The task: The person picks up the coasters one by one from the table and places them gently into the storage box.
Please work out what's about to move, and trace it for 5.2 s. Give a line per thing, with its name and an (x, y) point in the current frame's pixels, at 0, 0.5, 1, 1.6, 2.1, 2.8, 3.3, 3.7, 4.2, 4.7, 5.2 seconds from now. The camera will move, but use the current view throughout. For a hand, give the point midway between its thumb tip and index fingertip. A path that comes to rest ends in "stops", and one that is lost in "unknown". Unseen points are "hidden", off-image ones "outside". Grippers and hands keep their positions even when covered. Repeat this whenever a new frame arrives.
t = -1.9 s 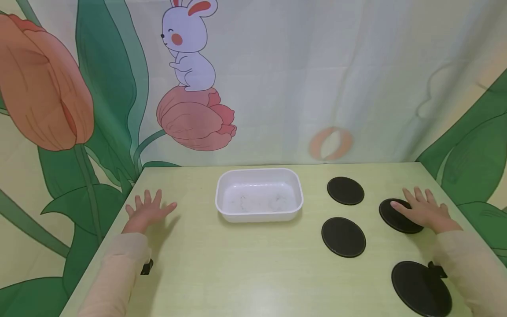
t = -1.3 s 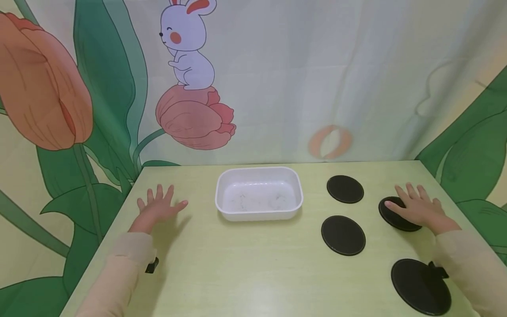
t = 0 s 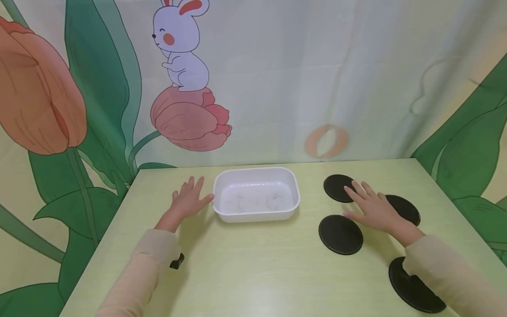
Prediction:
round black coaster: (341, 234) (341, 234) (341, 234) (341, 234) (341, 235) (342, 233) (340, 229) (316, 217) (288, 201) (267, 191) (253, 191)
right hand: (337, 197) (331, 202) (330, 209) (330, 216) (332, 217) (335, 213) (338, 206) (320, 197) (297, 186) (279, 179) (267, 182)

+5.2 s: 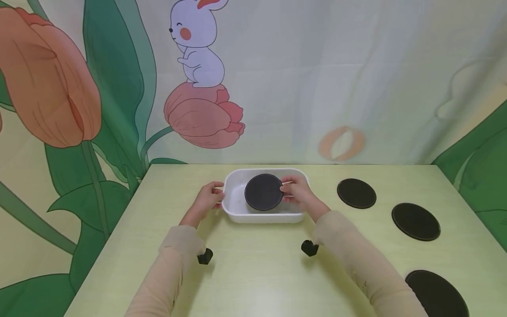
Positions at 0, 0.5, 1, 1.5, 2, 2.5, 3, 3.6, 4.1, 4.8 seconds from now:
right hand: (278, 183) (274, 186) (278, 185) (295, 173) (317, 170) (333, 173) (344, 177) (352, 182) (352, 184) (353, 190)

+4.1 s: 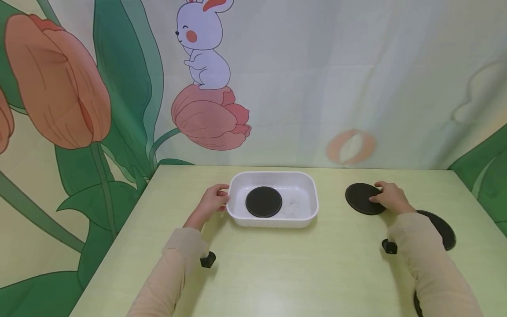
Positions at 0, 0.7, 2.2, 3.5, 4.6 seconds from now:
round black coaster: (366, 199) (365, 204) (366, 201) (312, 190) (270, 193)
right hand: (362, 189) (362, 195) (370, 186) (323, 179) (285, 185)

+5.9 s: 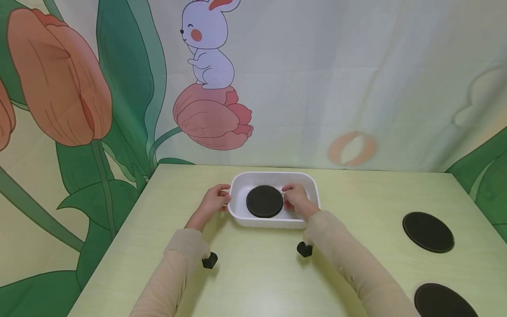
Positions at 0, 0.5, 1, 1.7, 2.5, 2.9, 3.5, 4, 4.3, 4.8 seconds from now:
right hand: (282, 193) (283, 191) (288, 193) (315, 200) (355, 217) (373, 226) (394, 243) (403, 256) (409, 264) (419, 274)

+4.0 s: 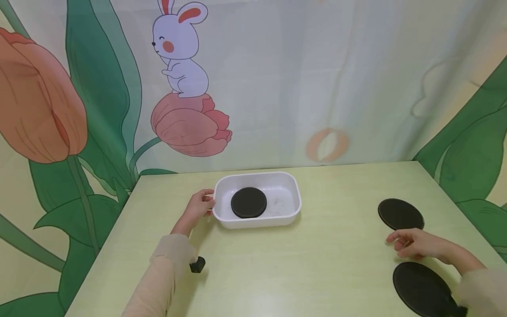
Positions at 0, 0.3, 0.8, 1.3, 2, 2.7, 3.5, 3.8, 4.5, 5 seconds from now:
round black coaster: (424, 291) (424, 291) (424, 291) (425, 290) (427, 290) (399, 274) (348, 238) (330, 228) (298, 208) (280, 202)
right hand: (379, 240) (385, 248) (393, 256) (396, 258) (401, 257) (384, 240) (347, 214) (333, 206) (305, 192) (288, 187)

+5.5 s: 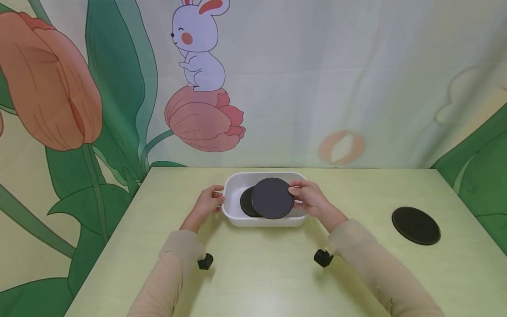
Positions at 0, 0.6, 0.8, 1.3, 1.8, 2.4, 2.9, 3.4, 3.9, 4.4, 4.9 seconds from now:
round black coaster: (273, 198) (261, 195) (260, 195) (259, 196) (259, 200) stops
right hand: (286, 185) (275, 184) (273, 185) (272, 187) (274, 193) (274, 190) (280, 190) (299, 187) (321, 186) (344, 187) (366, 192)

